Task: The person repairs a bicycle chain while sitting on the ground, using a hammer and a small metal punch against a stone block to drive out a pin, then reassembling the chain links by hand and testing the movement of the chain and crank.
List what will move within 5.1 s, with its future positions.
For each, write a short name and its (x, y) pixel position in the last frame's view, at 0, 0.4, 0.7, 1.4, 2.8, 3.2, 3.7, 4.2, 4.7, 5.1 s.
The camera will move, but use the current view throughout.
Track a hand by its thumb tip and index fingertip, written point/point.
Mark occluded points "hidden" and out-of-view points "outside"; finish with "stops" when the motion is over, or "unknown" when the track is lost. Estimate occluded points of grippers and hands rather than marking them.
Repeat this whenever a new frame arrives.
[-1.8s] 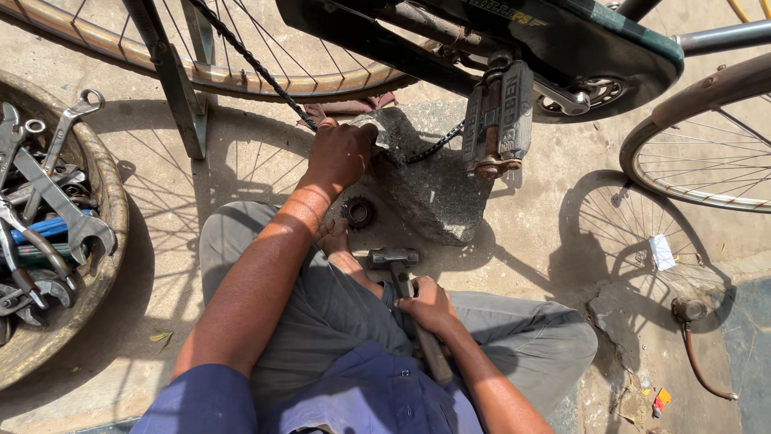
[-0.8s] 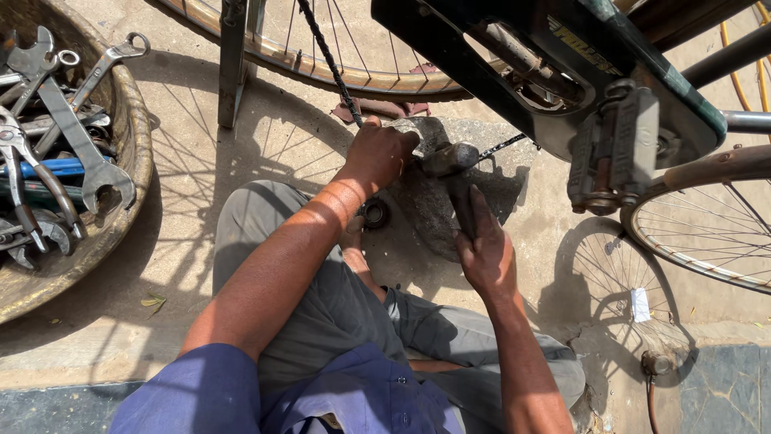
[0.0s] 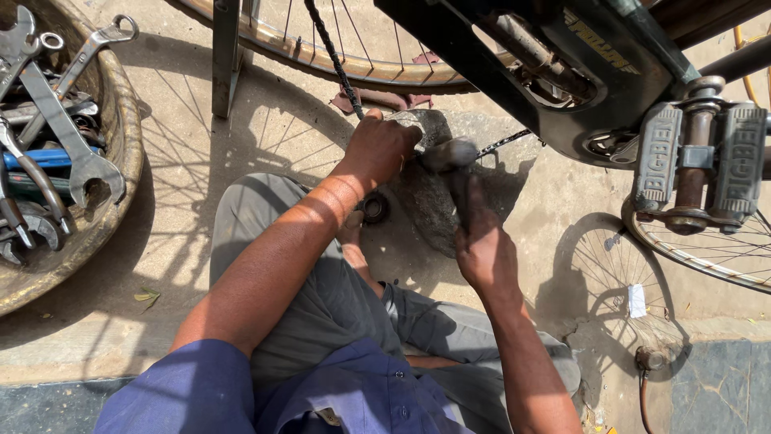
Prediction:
hammer: (461, 199) (514, 178) (463, 217) (412, 305) stops
bicycle chain: (416, 157) (421, 159) (418, 159) (425, 164) (423, 163) (421, 163) (421, 164) (422, 163) (425, 166) (441, 175)
round metal freewheel sprocket: (375, 207) (375, 207) (375, 207) (375, 207) (457, 179) (450, 163) (450, 159) (439, 154) (437, 151) (438, 164)
left hand: (404, 143)/(410, 145) (401, 143)/(406, 147) (405, 148)/(409, 148) (404, 149)/(410, 149) (405, 151)/(411, 150) (405, 151)/(412, 151) (407, 152)/(413, 151) (413, 163)/(419, 139) (436, 147)/(443, 136) (422, 154)/(425, 160)
right hand: (475, 219)/(507, 172) (485, 216)/(534, 175) (460, 249)/(482, 198) (422, 194)/(436, 171) (454, 175)/(457, 170) (449, 156)/(457, 151) (447, 149)/(455, 149) (438, 148)/(452, 152) (435, 153)/(448, 151) (419, 266)/(440, 273)

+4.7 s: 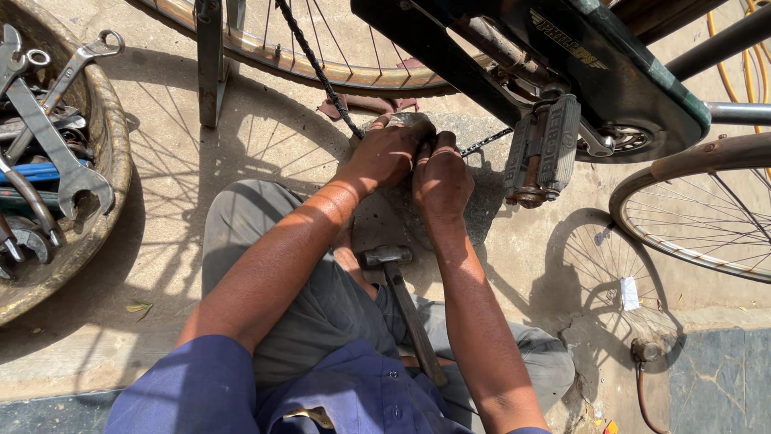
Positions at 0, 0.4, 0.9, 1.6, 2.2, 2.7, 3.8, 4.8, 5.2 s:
hammer: (405, 304) (405, 304) (437, 281) (463, 242) (413, 303) stops
bicycle chain: (416, 163) (432, 170) (433, 165) (432, 166) (427, 161) (414, 154) (414, 162) (417, 168) (416, 169)
round metal freewheel sprocket: (426, 147) (428, 159) (428, 155) (418, 164) (421, 160) (431, 158) (453, 174) stops
left hand: (426, 143)/(432, 131) (412, 149)/(416, 155) (413, 149)/(428, 136) (407, 154)/(427, 138) (409, 153)/(424, 131) (396, 151)/(405, 142) (400, 152)/(404, 149) (402, 158)/(402, 158) (400, 159)/(404, 157)
right hand: (425, 149)/(438, 147) (413, 263)/(435, 269) (420, 295)/(431, 282) (446, 256)/(462, 234) (420, 220)/(448, 193) (425, 169)/(444, 157) (463, 180)/(450, 171) (457, 185)/(448, 178) (455, 184)/(447, 178)

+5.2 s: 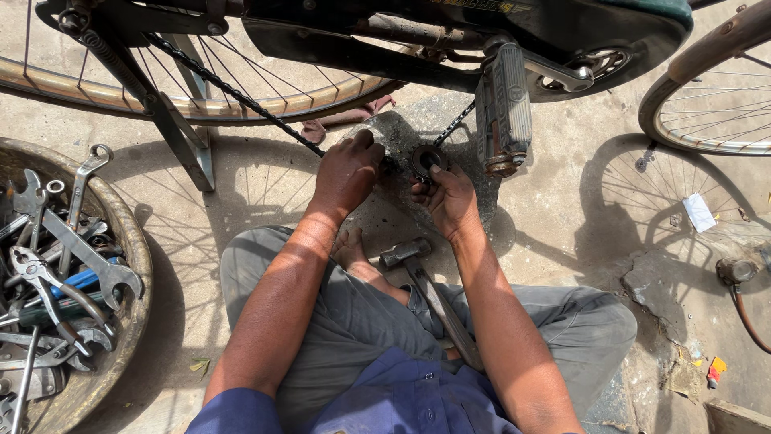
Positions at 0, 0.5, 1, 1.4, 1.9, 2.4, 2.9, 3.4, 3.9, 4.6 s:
bicycle chain: (392, 165) (395, 163) (397, 162) (396, 162) (397, 162) (399, 161) (389, 162) (388, 162) (390, 155) (389, 149)
left hand: (373, 162)/(376, 158) (382, 158)/(384, 150) (383, 159)/(380, 154) (378, 159)/(378, 159) (378, 156)/(378, 157) (385, 156)/(384, 150) (372, 157)/(374, 155) (371, 160)/(371, 154) (382, 158)/(372, 148) (379, 149)/(374, 139)
right hand: (436, 166)/(429, 161) (438, 169)/(431, 164) (437, 169)/(432, 164) (437, 169)/(433, 165) (435, 175)/(434, 163) (434, 177)/(431, 167) (432, 176)/(430, 166) (434, 173)/(433, 163) (451, 165)/(468, 147) (392, 159)/(393, 145)

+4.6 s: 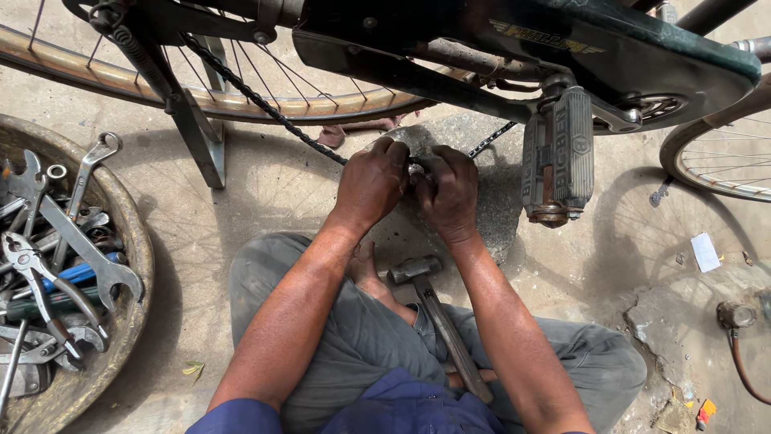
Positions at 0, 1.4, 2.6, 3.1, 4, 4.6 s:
hammer: (438, 316) (438, 316) (438, 316) (438, 316) (445, 274) (432, 197)
bicycle chain: (414, 168) (403, 173) (405, 165) (402, 163) (398, 169) (399, 175)
round metal freewheel sprocket: hidden hidden (451, 198) (448, 168) (452, 185) (452, 185)
left hand: (404, 167)/(400, 156) (381, 168)/(378, 167) (385, 163)/(379, 163) (382, 166)/(378, 163) (376, 165)/(372, 165) (379, 173)/(376, 174)
right hand: (415, 178)/(418, 165) (403, 190)/(405, 183) (429, 215)/(455, 196) (464, 158)/(463, 156) (428, 296)/(448, 270) (424, 230)/(443, 177)

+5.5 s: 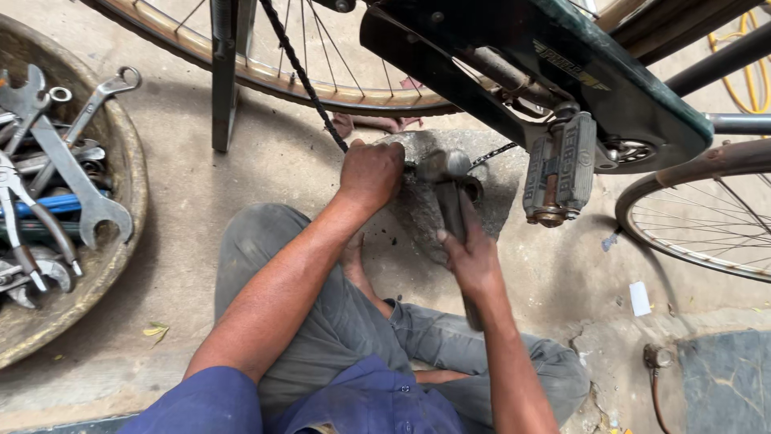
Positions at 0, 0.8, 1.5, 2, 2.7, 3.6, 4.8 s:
hammer: (453, 215) (421, 302) (421, 302) (421, 302) (421, 302) (415, 301) (417, 309)
bicycle chain: (411, 166) (412, 172) (410, 167) (411, 167) (415, 178) (428, 189) (432, 186)
round metal freewheel sprocket: (473, 188) (468, 197) (437, 162) (433, 156) (427, 156) (427, 162) (431, 169)
left hand: (394, 165)/(392, 162) (390, 164)/(388, 166) (393, 164)/(390, 161) (395, 163)/(391, 162) (405, 161)/(396, 132) (417, 153)/(419, 135) (421, 149)/(427, 141)
right hand: (443, 238)/(467, 198) (440, 222)/(472, 197) (439, 163)/(445, 157) (434, 158)/(442, 155) (429, 160)/(441, 146) (401, 308)/(423, 289) (405, 322)/(428, 284)

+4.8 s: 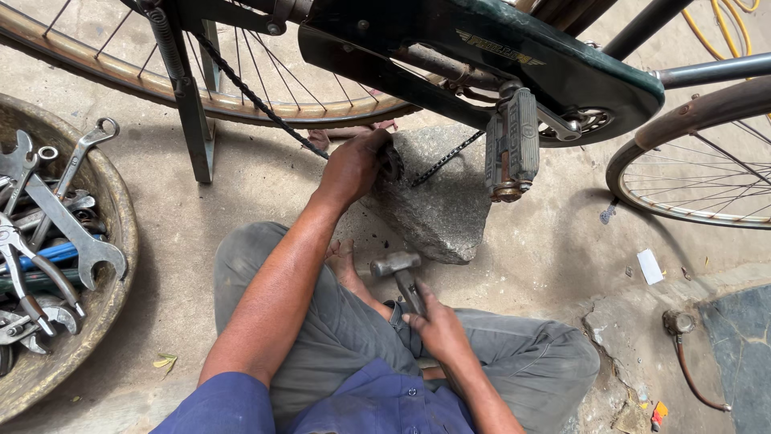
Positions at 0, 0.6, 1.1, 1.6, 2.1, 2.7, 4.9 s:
bicycle chain: (404, 181) (383, 168) (381, 165) (375, 169) (423, 226) (410, 248) (379, 260)
round metal freewheel sprocket: (392, 164) (386, 160) (389, 174) (493, 233) stops
left hand: (386, 148)/(391, 140) (379, 163)/(390, 132) (363, 157)/(366, 160) (362, 181)/(358, 161) (406, 232)/(416, 204) (412, 257)/(403, 245) unknown
right hand: (404, 316)/(422, 276) (386, 173)/(397, 144) (408, 175)/(410, 157) (453, 206)/(470, 188) (439, 224)/(438, 219) (421, 247)/(413, 246) (395, 278)/(376, 267)

